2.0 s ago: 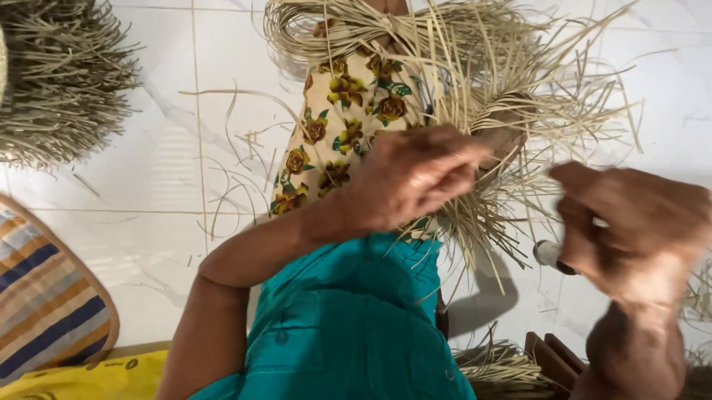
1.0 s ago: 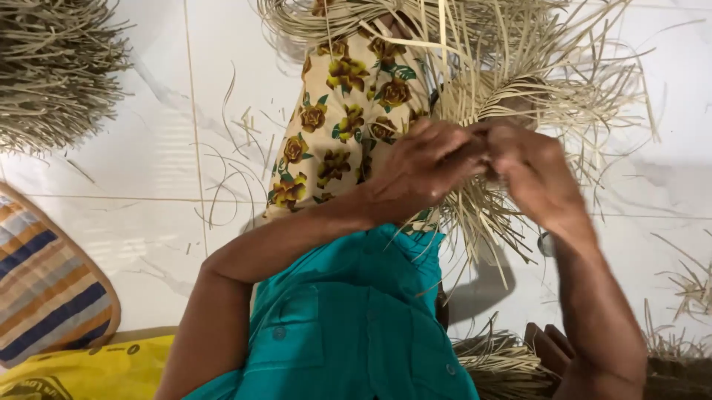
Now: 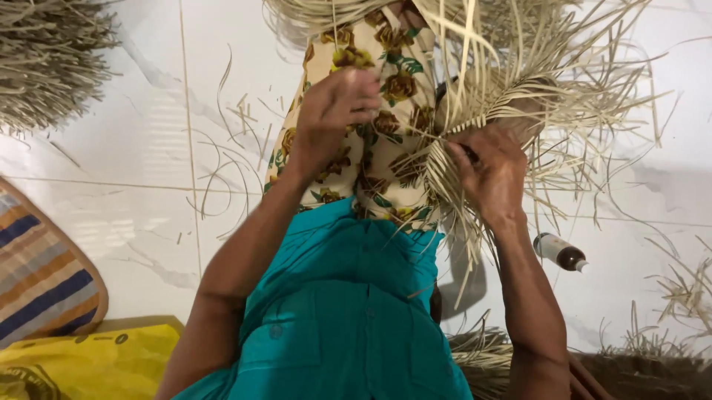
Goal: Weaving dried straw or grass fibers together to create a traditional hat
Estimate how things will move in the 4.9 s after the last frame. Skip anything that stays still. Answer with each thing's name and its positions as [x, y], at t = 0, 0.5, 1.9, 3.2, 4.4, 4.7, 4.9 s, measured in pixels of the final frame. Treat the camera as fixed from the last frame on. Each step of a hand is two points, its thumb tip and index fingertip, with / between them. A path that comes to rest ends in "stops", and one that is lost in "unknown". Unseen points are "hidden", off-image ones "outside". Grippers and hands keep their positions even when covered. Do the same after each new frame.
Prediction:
partly woven straw hat: [483, 113] [467, 113] [463, 102] [482, 104] [490, 101] [494, 103] [494, 96]
left hand: [354, 75]/[376, 80] [415, 158]/[419, 122] [432, 128]/[437, 126] [437, 132]/[442, 122] [443, 115]/[448, 117] [451, 128]/[457, 115] [439, 129]/[447, 119]
right hand: [448, 146]/[450, 144] [449, 146]/[443, 141] [439, 130]/[444, 122] [449, 116]/[444, 113] [451, 133]/[449, 131] [465, 109]/[465, 100] [459, 129]/[454, 128]

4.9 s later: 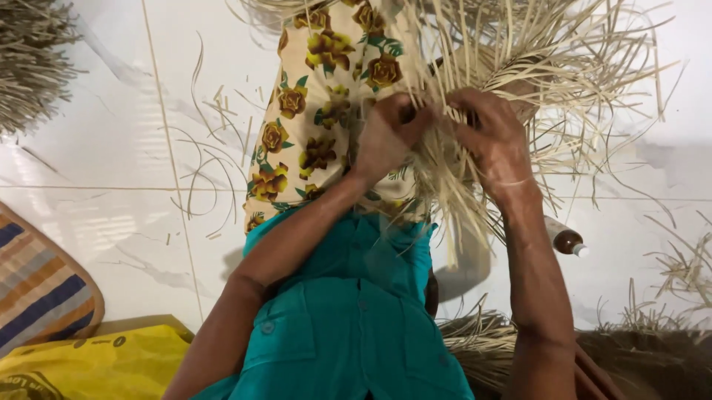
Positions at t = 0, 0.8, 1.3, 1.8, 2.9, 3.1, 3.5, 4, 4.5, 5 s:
partly woven straw hat: [476, 87] [472, 89] [470, 88] [471, 89] [480, 90] [483, 92] [483, 90] [487, 92] [493, 92] [486, 96]
left hand: [425, 122]/[434, 112] [443, 109]/[439, 121] [442, 107]/[441, 117] [446, 115]/[439, 111] [466, 108]/[447, 121] [465, 109]/[457, 107] [466, 103]/[442, 124] [469, 100]/[441, 114] [425, 117]/[437, 97] [467, 110]/[442, 116]
right hand: [446, 121]/[442, 120] [456, 117]/[458, 101] [452, 112]/[457, 105] [463, 90]/[468, 83] [472, 126]/[486, 104] [469, 86]/[472, 94] [477, 109]/[496, 79] [483, 75]/[490, 74] [477, 122]/[486, 129] [465, 177]/[470, 180]

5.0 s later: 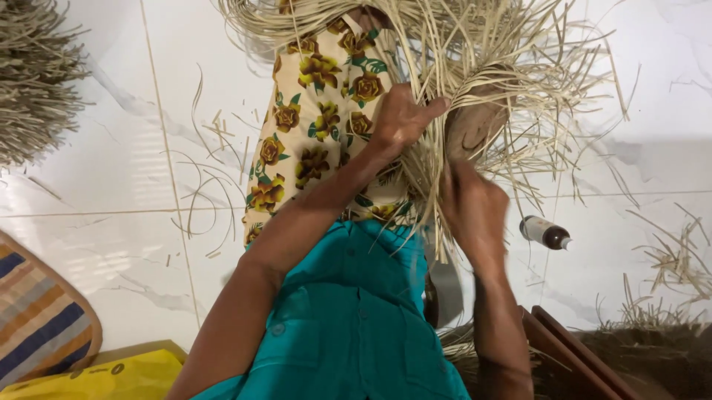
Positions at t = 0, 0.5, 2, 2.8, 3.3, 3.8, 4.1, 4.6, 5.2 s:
partly woven straw hat: [458, 93] [459, 90] [448, 87] [434, 102] [435, 104] [430, 99] [424, 97] [423, 99] [435, 89]
left hand: [443, 109]/[420, 117] [415, 106]/[404, 118] [421, 91]/[399, 83] [406, 192]/[405, 188] [421, 229]/[425, 229] [370, 133]/[371, 132] [320, 120]/[322, 125] [370, 144]/[370, 109] [393, 113]/[393, 120]
right hand: [444, 172]/[449, 175] [451, 127]/[452, 140] [400, 160]/[393, 153] [415, 196]/[410, 188] [448, 130]/[439, 132] [406, 140]/[403, 138] [412, 125]/[414, 126] [407, 130]/[401, 128] [485, 93]/[469, 83]

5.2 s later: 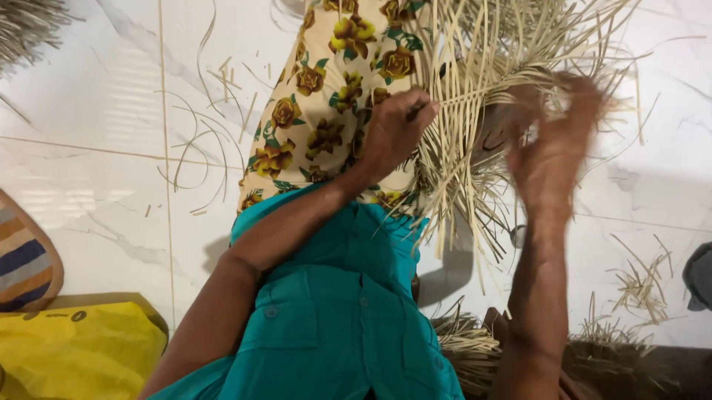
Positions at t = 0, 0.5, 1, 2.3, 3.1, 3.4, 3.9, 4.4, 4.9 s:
left hand: [436, 107]/[432, 114] [436, 106]/[437, 98] [430, 112]/[431, 108] [435, 108]/[439, 108] [445, 112]/[431, 121] [446, 105]/[422, 120] [453, 104]/[422, 121] [454, 103]/[439, 118] [461, 104]/[434, 118]
right hand: [534, 106]/[522, 92] [461, 163]/[455, 161] [439, 134]/[431, 110] [441, 122]/[441, 106] [453, 86]/[460, 90] [455, 112]/[454, 110] [459, 121]/[477, 93] [464, 102]/[469, 91] [470, 77]/[473, 78]

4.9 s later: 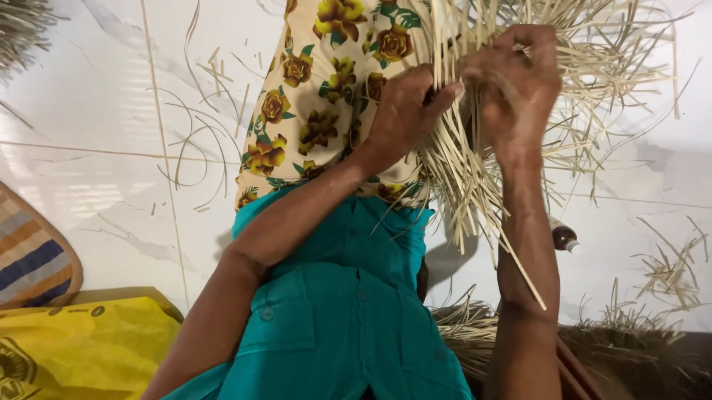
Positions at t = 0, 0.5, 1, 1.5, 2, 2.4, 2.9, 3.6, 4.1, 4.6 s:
partly woven straw hat: [483, 67] [488, 66] [492, 69] [492, 74] [483, 79] [466, 79] [456, 83] [454, 87] [423, 106] [478, 78]
loose thin straw scraps: [198, 122] [198, 122] [198, 122] [198, 122] [198, 122] [198, 122] [198, 122] [198, 122] [217, 107] [211, 64]
left hand: [458, 88]/[430, 104] [458, 86]/[452, 98] [459, 85]/[438, 104] [456, 85]/[447, 93] [455, 86]/[437, 100] [451, 79]/[416, 96] [457, 144]/[453, 108] [486, 179]/[491, 170] [249, 135]/[218, 131] [210, 77]/[208, 70]
right hand: [467, 58]/[470, 59] [461, 98]/[465, 83] [471, 79]/[488, 80] [469, 89]/[478, 97] [460, 127]/[464, 129] [507, 253]/[503, 248] [529, 191]/[529, 185] [556, 115]/[566, 157] [226, 158]/[207, 159] [310, 177]/[300, 171]

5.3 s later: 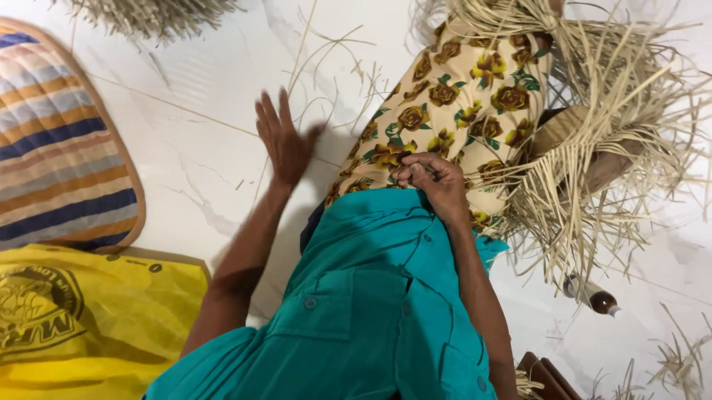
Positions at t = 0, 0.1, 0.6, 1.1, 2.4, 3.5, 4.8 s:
partly woven straw hat: [585, 147] [584, 143] [587, 144] [601, 152] [618, 156] [619, 155] outside
left hand: [325, 119]/[287, 89] [343, 146]/[311, 108] [320, 88]/[300, 62] [272, 146]/[244, 132] [415, 34]/[417, 31] [488, 40]/[484, 35] [366, 92]/[366, 100]
right hand: [412, 164]/[404, 158] [411, 164]/[402, 157] [413, 162]/[404, 157] [418, 164]/[407, 160] [425, 169]/[412, 168] [428, 170]/[415, 164] [566, 48]/[560, 74]

